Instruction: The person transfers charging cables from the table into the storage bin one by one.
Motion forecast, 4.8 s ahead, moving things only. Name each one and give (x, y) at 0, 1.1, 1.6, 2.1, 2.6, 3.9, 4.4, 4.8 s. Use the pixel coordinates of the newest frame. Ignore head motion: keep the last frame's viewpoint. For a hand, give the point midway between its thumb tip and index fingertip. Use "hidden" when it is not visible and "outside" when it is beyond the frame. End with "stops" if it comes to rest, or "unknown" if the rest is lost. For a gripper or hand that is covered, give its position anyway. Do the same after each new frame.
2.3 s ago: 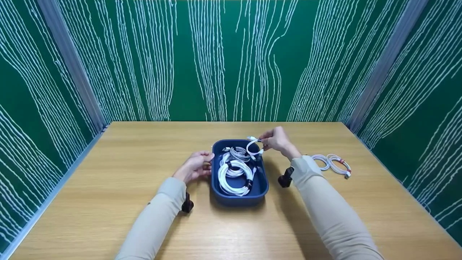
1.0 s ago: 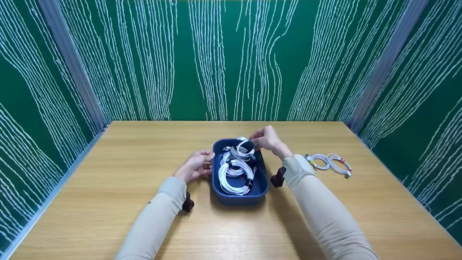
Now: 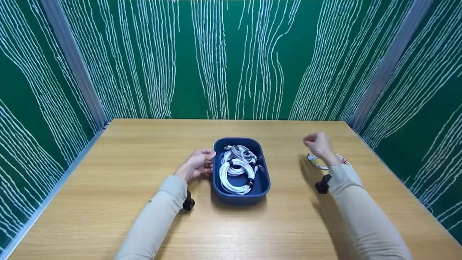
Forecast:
white coiled cable with yellow tie: (318, 162) (319, 165) (318, 166) (314, 166) (308, 163) (293, 151) (286, 150) (280, 148)
right hand: (314, 140) (328, 159) (327, 159) (326, 161) (320, 157) (305, 147) (298, 145) (293, 143)

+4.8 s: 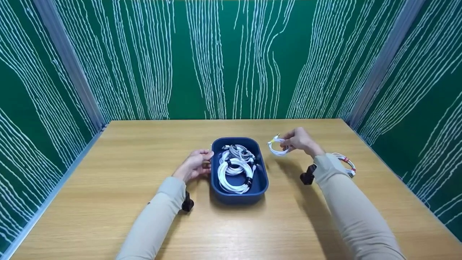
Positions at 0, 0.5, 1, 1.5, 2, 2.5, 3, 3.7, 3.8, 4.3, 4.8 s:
white coiled cable with yellow tie: (278, 147) (272, 145) (266, 145) (259, 144) (252, 145) (247, 154) stops
right hand: (290, 142) (284, 141) (277, 140) (271, 140) (263, 139) (286, 130) (331, 138) (353, 157) (353, 157) (355, 160) (350, 161)

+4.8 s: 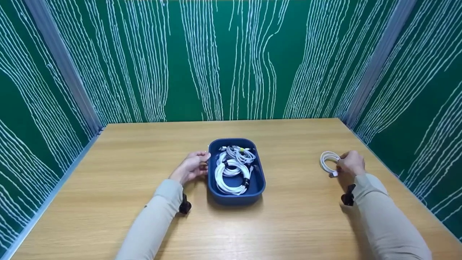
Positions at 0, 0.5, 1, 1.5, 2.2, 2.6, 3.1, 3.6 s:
white coiled cable with red ties: (331, 162) (324, 160) (317, 156) (309, 152) (299, 150) (291, 149) (280, 148) (270, 150)
right hand: (346, 161) (339, 158) (333, 154) (324, 151) (314, 148) (307, 147) (296, 146) (285, 147)

